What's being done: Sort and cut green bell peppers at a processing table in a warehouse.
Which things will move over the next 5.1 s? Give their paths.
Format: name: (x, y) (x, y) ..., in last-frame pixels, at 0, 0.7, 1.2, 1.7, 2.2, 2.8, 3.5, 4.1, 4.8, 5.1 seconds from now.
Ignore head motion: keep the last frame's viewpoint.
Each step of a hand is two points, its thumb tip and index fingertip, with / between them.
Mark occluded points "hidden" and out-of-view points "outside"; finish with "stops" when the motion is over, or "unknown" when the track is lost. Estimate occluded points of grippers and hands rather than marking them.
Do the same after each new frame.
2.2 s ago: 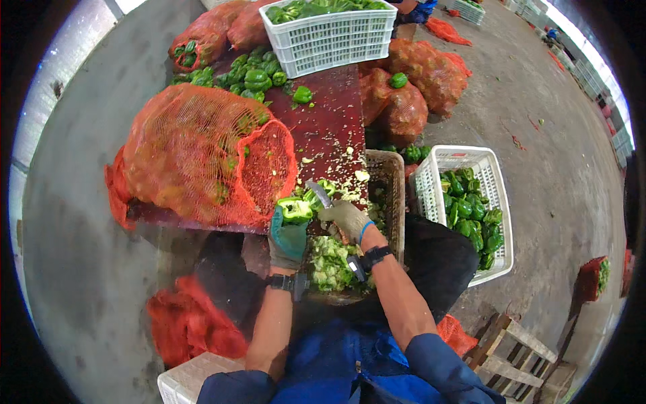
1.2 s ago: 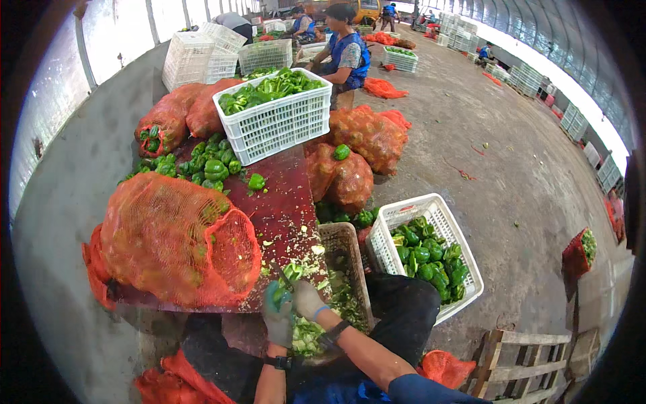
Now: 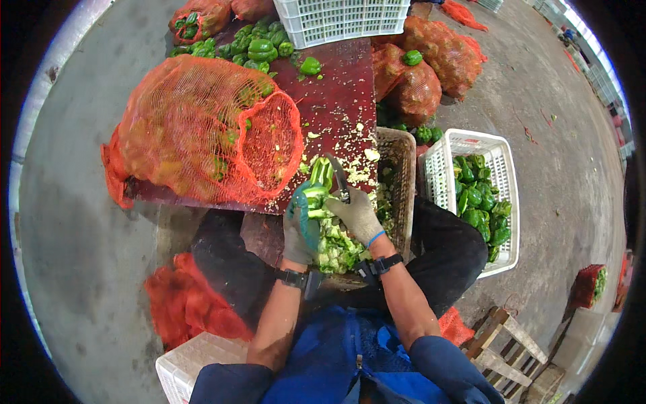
small curved knife: (341, 182) (358, 192) (356, 184) (327, 168) (335, 174) (385, 185) (390, 190) (394, 194) stops
green pepper half: (315, 197) (298, 205) (312, 194) (295, 206) (316, 207) (330, 229) hidden hidden hidden hidden
green pepper half: (322, 171) (322, 171) (322, 171) (316, 171) (320, 178) (331, 205) hidden hidden hidden hidden
orange mesh sack of peppers: (204, 131) (204, 131) (204, 131) (204, 131) (204, 131) (204, 131) (204, 131) (195, 118) (203, 119) (198, 122)
left hand: (300, 198)/(312, 184) (270, 194)/(296, 178) (310, 196)/(302, 175) (270, 198)/(293, 185) (300, 206)/(300, 192) (317, 215)/(322, 207) (391, 172)/(390, 152) (223, 142)/(209, 131) (240, 144)/(219, 123) (235, 137)/(221, 131)
right hand: (329, 201)/(339, 197) (354, 216)/(350, 214) (344, 199)/(348, 202) (328, 176)/(334, 172) (329, 189)/(335, 187) (366, 196)/(365, 203) (363, 197)/(360, 201) (375, 204)/(376, 213) (380, 206)/(379, 219) (372, 205)/(373, 209)

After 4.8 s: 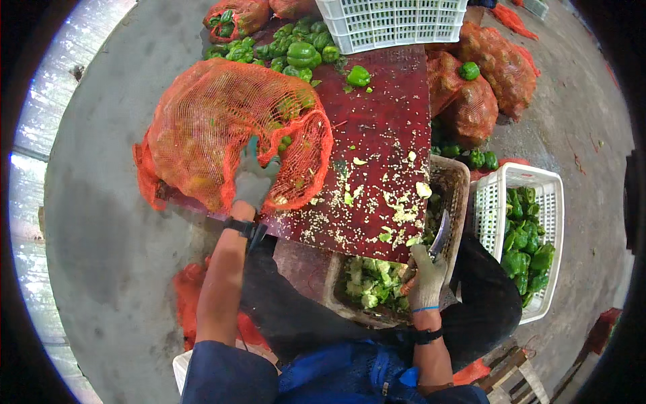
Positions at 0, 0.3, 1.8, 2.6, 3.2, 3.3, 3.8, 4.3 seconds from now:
small curved knife: (440, 236) (435, 237) hidden hidden (385, 279) (379, 280) hidden hidden
green bell pepper: hidden (278, 159) (364, 214) (348, 258) (356, 258) (355, 264) (363, 267) (362, 257)
left hand: (275, 161)/(252, 136) (269, 153)/(256, 143) (305, 180)/(316, 168) (322, 219)/(330, 204) (349, 258)/(352, 238) (345, 263)/(354, 247) (343, 262)/(354, 243) (336, 253)/(340, 234)
right hand: (421, 246)/(418, 260) (413, 246)/(413, 247) (358, 227)/(379, 199) (353, 280)/(359, 246) (375, 298)/(382, 286) (370, 299)/(377, 288) (368, 292)/(376, 290) (362, 279)/(370, 273)

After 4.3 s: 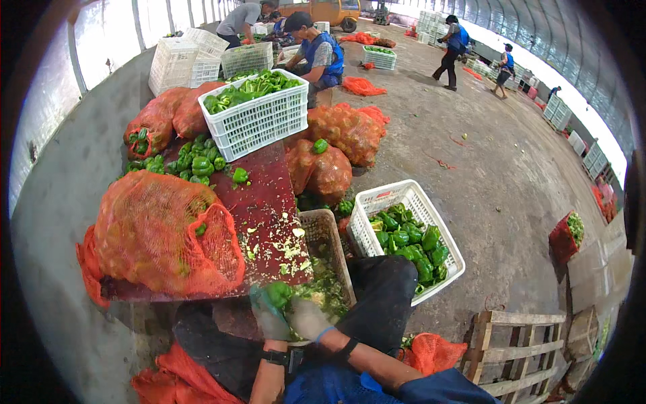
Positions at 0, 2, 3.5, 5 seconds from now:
green bell pepper: (279, 295) (268, 284) (285, 296) (288, 290)
left hand: (258, 295)/(257, 285) (263, 287)/(273, 274) (290, 296)/(291, 289) (295, 293)/(293, 284)
right hand: (287, 313)/(292, 308) (279, 282)/(281, 272) (297, 296)/(294, 284) (300, 291)/(295, 280)

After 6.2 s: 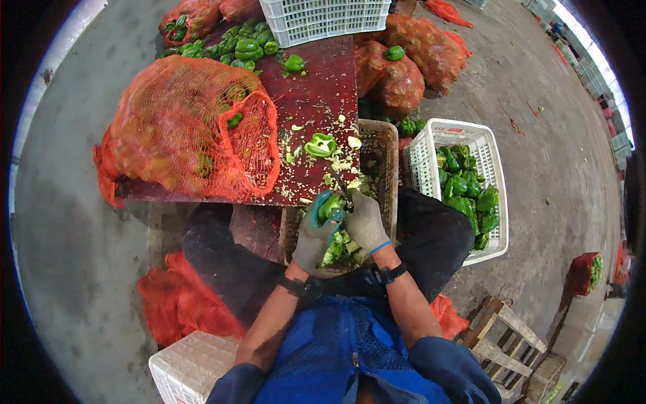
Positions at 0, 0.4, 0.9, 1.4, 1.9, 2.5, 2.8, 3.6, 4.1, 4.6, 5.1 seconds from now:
small curved knife: (345, 196) (336, 195) (348, 188) (360, 180) (365, 182) (372, 185) (376, 186) (344, 196) (336, 215) (330, 217) (346, 198)
green bell pepper: (330, 207) (327, 215) (318, 214) (308, 203) (287, 185) (384, 142) hidden hidden hidden hidden hidden
hollow green pepper piece: (320, 145) (320, 145) (320, 145) (320, 145) (321, 148) (397, 158) (350, 205) (330, 218) (322, 217) (319, 223) (327, 215)
left hand: (336, 217)/(331, 195) (327, 221)/(333, 206) (317, 215)/(322, 202) (295, 204)/(305, 184) (288, 192)/(285, 173) (376, 159)/(373, 131) (321, 172)/(330, 158) (334, 224)/(333, 201) (312, 212)/(322, 197) (309, 212)/(317, 198) (329, 214)/(332, 198)
right hand: (342, 212)/(346, 197) (339, 223)/(341, 209) (338, 217)/(337, 204) (355, 197)/(366, 188) (329, 145)/(336, 136) (336, 200)/(349, 202) (357, 209)/(363, 201) (336, 215)/(345, 207) (332, 222)/(338, 212) (322, 235)/(328, 234) (333, 211)/(332, 218)

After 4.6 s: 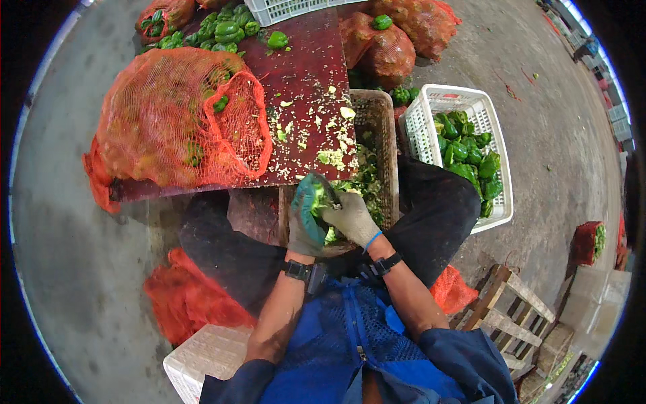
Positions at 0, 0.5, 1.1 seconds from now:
small curved knife: (331, 193) (346, 172) (357, 168)
hollow green pepper piece: (320, 201) (327, 191) (279, 156)
left hand: (308, 190)/(315, 175) (329, 190)/(331, 174) (293, 150)/(289, 138)
right hand: (324, 213)/(330, 211) (334, 187)/(333, 195) (343, 185)/(343, 192)

